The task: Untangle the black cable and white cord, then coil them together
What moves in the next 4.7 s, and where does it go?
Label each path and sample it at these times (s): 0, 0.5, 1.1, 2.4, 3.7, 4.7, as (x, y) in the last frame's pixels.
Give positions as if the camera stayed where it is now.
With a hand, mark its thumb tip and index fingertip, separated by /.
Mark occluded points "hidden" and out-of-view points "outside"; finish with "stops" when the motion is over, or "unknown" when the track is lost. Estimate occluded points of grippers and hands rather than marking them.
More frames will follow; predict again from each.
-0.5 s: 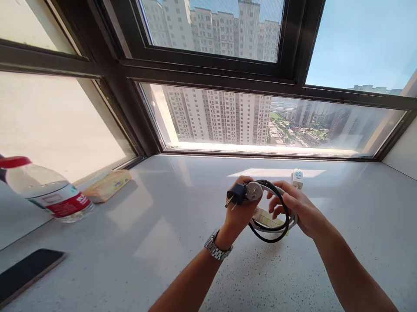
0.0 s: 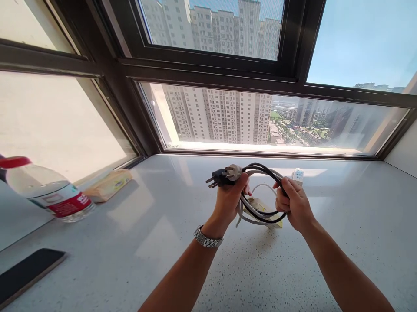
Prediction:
coiled black and white power cords: (259, 192) (260, 198) (282, 231) (277, 205) (260, 205) (247, 193)
left hand: (248, 172)/(243, 175) (249, 178)/(243, 186) (303, 260)/(286, 251) (287, 209)/(276, 189) (263, 202)/(252, 178) (240, 183)/(236, 179)
right hand: (284, 177)/(275, 189) (281, 190)/(267, 181) (278, 197)/(267, 191) (287, 172)/(286, 188) (268, 188)/(264, 191) (268, 197)/(262, 196)

